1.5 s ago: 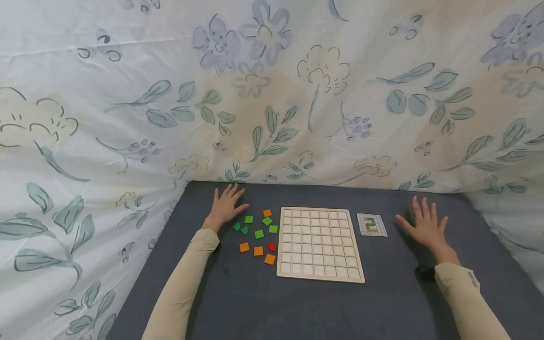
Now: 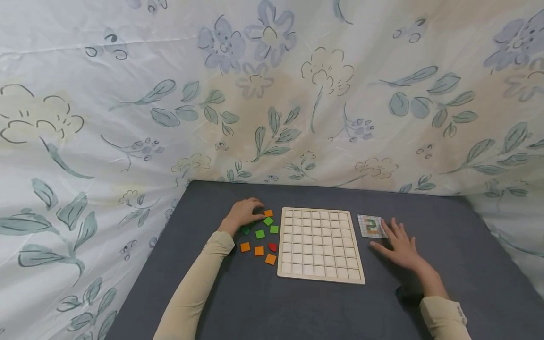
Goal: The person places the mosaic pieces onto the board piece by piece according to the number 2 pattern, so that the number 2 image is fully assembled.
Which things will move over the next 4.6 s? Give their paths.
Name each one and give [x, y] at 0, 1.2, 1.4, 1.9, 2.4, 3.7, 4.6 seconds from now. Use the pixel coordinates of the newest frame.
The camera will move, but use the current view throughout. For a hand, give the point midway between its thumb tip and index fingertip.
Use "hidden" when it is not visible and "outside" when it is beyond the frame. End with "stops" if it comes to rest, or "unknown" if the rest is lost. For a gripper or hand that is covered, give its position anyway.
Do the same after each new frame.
orange square tile: [269, 213] [269, 212] [269, 211] [271, 210] [277, 212] [299, 217] [305, 219]
left hand: [267, 213] [268, 214] [268, 213] [270, 213] [277, 213] [300, 219] [306, 221]
right hand: [380, 232] [363, 251] [362, 255] stops

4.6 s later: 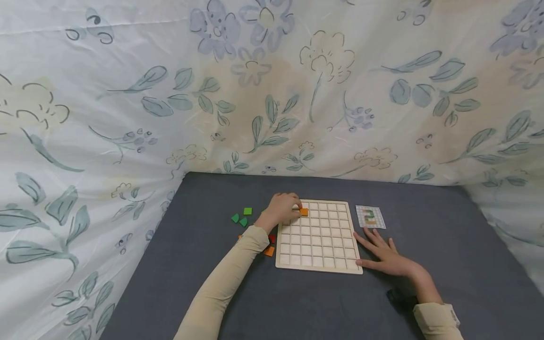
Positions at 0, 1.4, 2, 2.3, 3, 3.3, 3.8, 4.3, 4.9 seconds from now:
left hand: [305, 213] [306, 214] [305, 214] [302, 212] [284, 206] [278, 206] [269, 207] [260, 209] [252, 213]

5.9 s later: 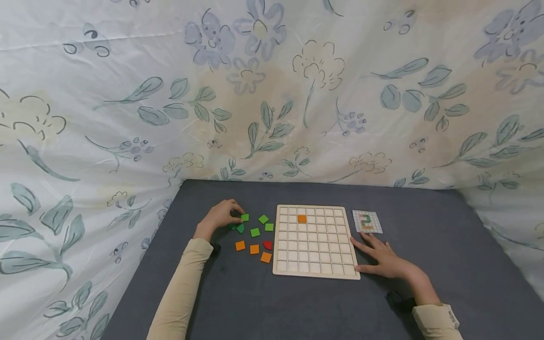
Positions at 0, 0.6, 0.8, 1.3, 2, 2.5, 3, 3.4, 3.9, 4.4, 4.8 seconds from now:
light green square tile: [245, 217] [250, 215] [253, 214] [262, 212] [276, 213] [283, 213] [292, 215] [297, 215] [305, 217] [310, 218] [311, 218]
left hand: [245, 220] [250, 217] [254, 215] [263, 215] [278, 215] [285, 216] [293, 217] [298, 216] [306, 219] [311, 220] [312, 219]

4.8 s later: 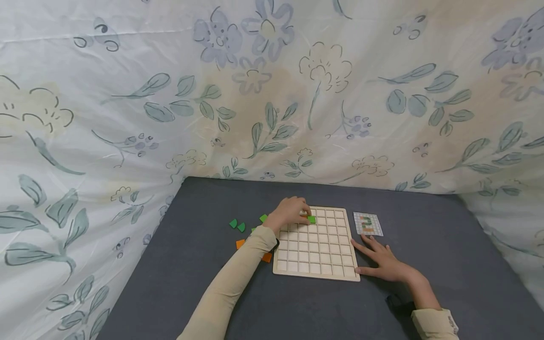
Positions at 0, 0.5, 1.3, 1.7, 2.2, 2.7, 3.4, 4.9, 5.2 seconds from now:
left hand: [313, 221] [313, 222] [313, 221] [309, 218] [296, 215] [285, 211] [274, 213] [242, 220] [239, 223]

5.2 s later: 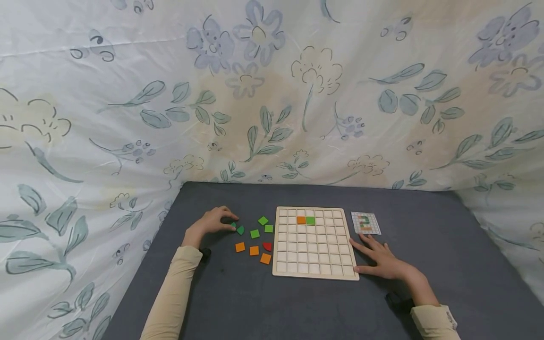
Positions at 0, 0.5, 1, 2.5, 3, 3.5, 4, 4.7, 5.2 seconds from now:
dark green quarter-circle tile: [233, 225] [233, 225] [232, 226] [246, 221] [255, 218] [266, 216] [275, 215] [286, 213] [296, 214]
left hand: [238, 225] [234, 227] [233, 227] [247, 222] [256, 220] [267, 218] [276, 217] [288, 216] [297, 216]

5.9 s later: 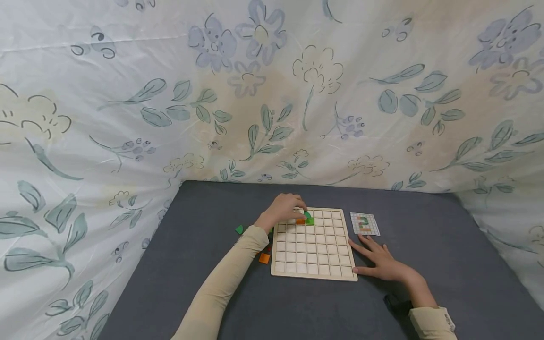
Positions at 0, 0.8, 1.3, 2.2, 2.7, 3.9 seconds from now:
dark green quarter-circle tile: [307, 215] [314, 220] [317, 220] stops
left hand: [309, 217] [316, 221] [319, 222] [320, 224] [317, 222] [297, 216]

